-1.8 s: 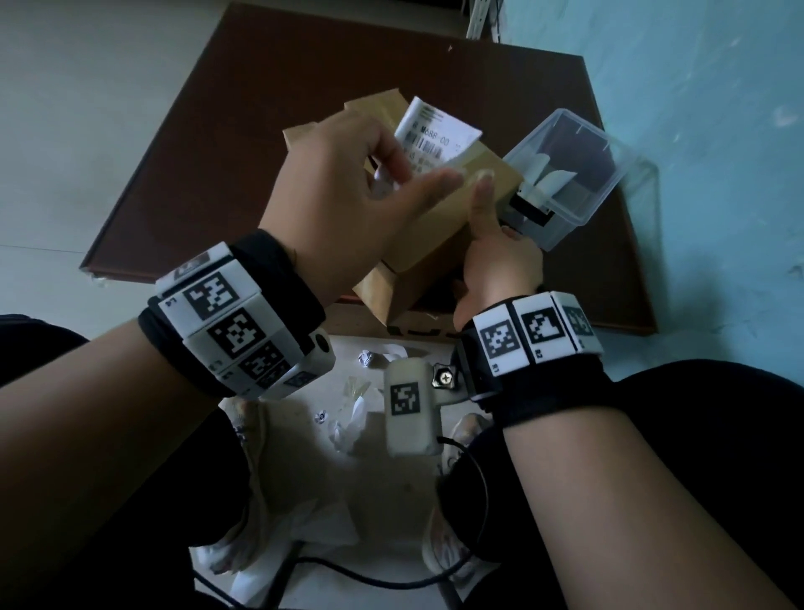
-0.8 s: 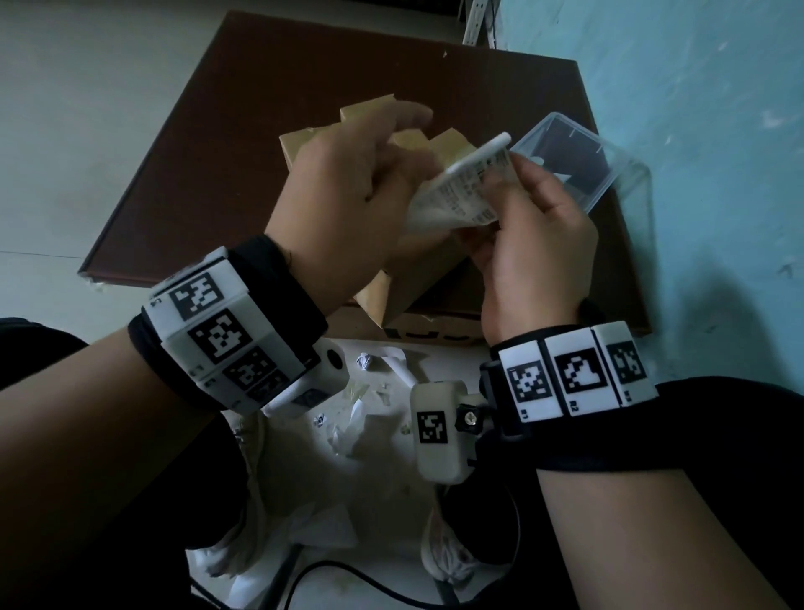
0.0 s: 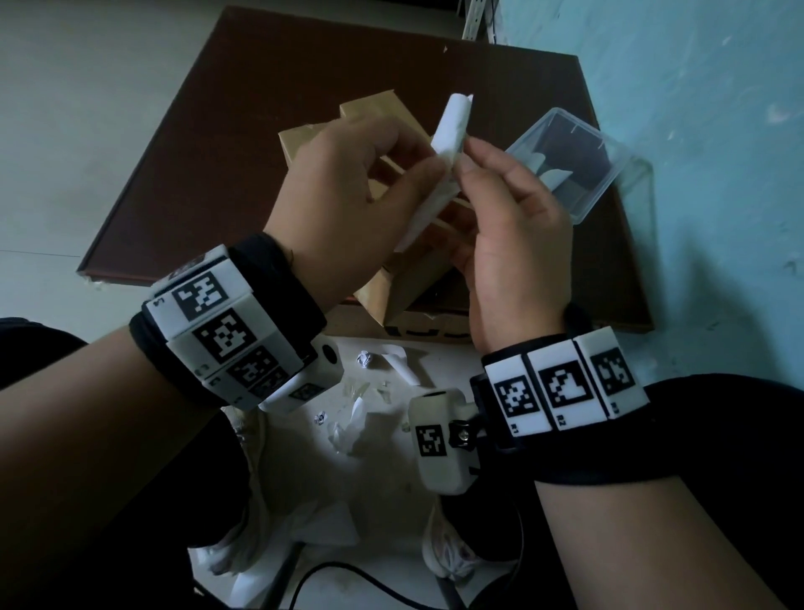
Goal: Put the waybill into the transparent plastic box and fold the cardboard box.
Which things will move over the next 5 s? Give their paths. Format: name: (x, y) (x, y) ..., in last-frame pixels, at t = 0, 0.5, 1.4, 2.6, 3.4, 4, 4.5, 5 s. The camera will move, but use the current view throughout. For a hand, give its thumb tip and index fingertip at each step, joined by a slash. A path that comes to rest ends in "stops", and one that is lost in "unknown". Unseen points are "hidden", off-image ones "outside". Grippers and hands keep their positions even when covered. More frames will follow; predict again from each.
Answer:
white paper waybill: (440, 163) (494, 135) (542, 119) (597, 168) (609, 178) (569, 195) (553, 186) (551, 188)
left hand: (434, 153)/(432, 158) (450, 161)/(460, 149) (498, 139)/(506, 136) (559, 201)/(592, 205) (596, 175)/(615, 186) (507, 130)/(524, 135) (549, 166)/(559, 171) (542, 168)/(551, 173)
right hand: (462, 164)/(461, 138) (476, 154)/(524, 120) (523, 132)/(557, 118) (592, 168)/(583, 172) (600, 157)/(586, 175) (586, 158)/(580, 144) (561, 193)/(547, 163) (546, 184)/(542, 174)

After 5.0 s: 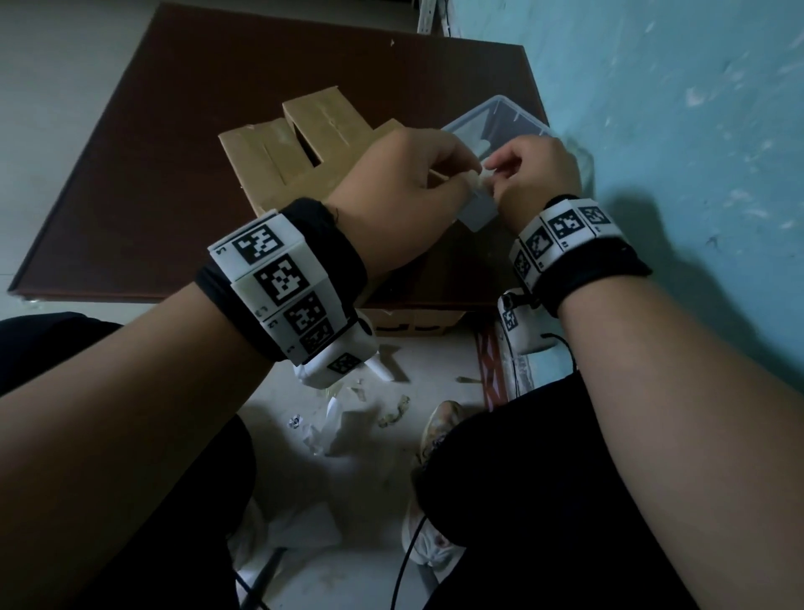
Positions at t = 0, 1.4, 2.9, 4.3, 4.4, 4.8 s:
taped brown cardboard box: (337, 179) (338, 208) (304, 120) (318, 170) (320, 169) (306, 148)
left hand: (469, 160)/(481, 164) (349, 209)/(333, 213) (319, 156)/(271, 98) (349, 182)/(306, 144) (345, 190)/(302, 145) (315, 135)/(303, 136)
right hand: (489, 175)/(485, 164) (338, 155)/(382, 187) (325, 152)/(343, 108) (347, 114)/(315, 166) (355, 126)/(319, 168) (313, 104)/(332, 136)

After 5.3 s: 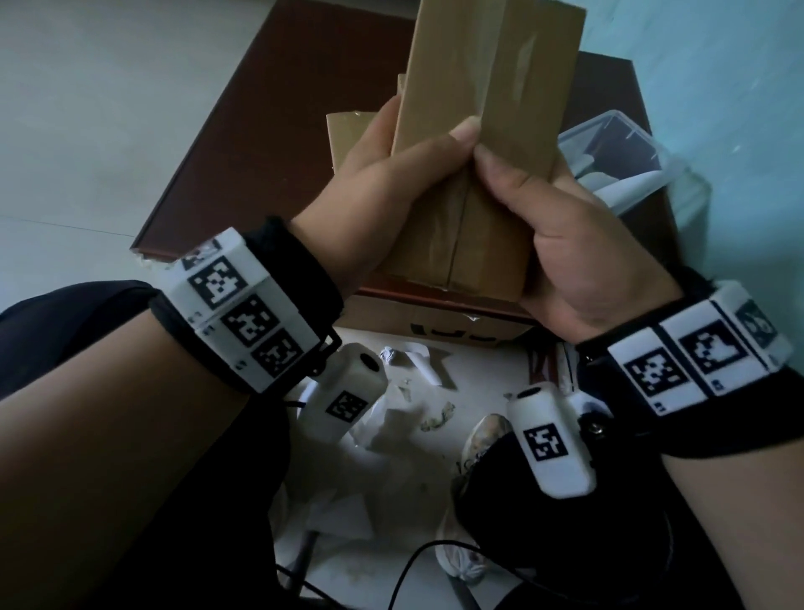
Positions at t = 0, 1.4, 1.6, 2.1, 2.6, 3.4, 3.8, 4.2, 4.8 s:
taped brown cardboard box: (477, 145) (488, 173) (504, 177) (514, 184) (493, 139) (507, 168) (461, 153) (498, 135) (395, 72)
left hand: (457, 143)/(455, 126) (486, 154)/(471, 136) (502, 139)/(506, 132) (533, 224)/(496, 141) (510, 129)/(476, 91) (542, 172)/(462, 100) (475, 112)/(460, 119) (511, 165)/(429, 83) (367, 15)/(372, 19)
right hand: (481, 163)/(473, 143) (503, 143)/(491, 143) (532, 139)/(514, 121) (579, 119)/(503, 155) (521, 121)/(511, 110) (557, 92)/(492, 154) (467, 166)/(499, 125) (529, 104)/(514, 117) (407, 114)/(432, 69)

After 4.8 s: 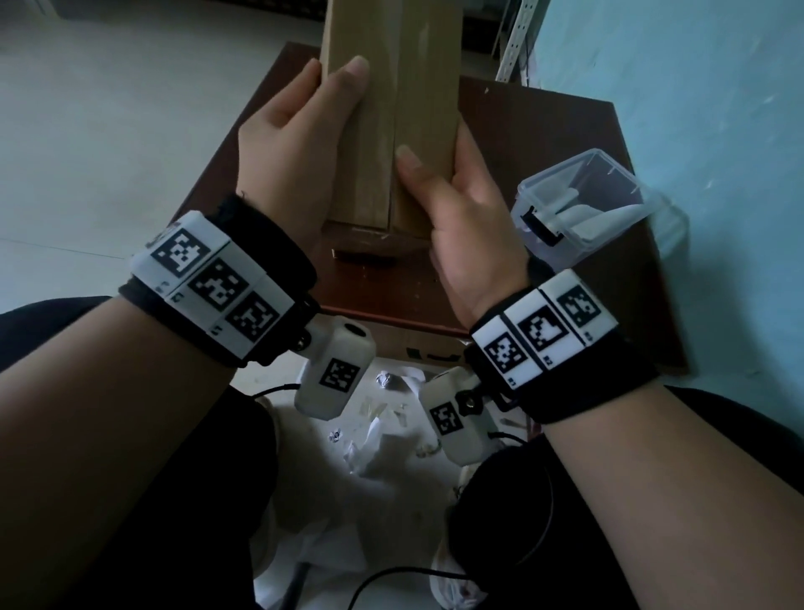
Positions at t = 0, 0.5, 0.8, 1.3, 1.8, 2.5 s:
taped brown cardboard box: (389, 119) (350, 120) (359, 121) (363, 138) (371, 139) (483, 229)
left hand: (364, 74)/(369, 76) (310, 65)/(334, 89) (307, 81)/(344, 102) (326, 95)/(352, 128) (301, 80)/(359, 122) (443, 170)/(419, 234)
right hand: (400, 156)/(423, 116) (360, 141)/(396, 103) (373, 119)/(410, 93) (383, 128)/(416, 107) (392, 128)/(420, 106) (528, 213)/(513, 202)

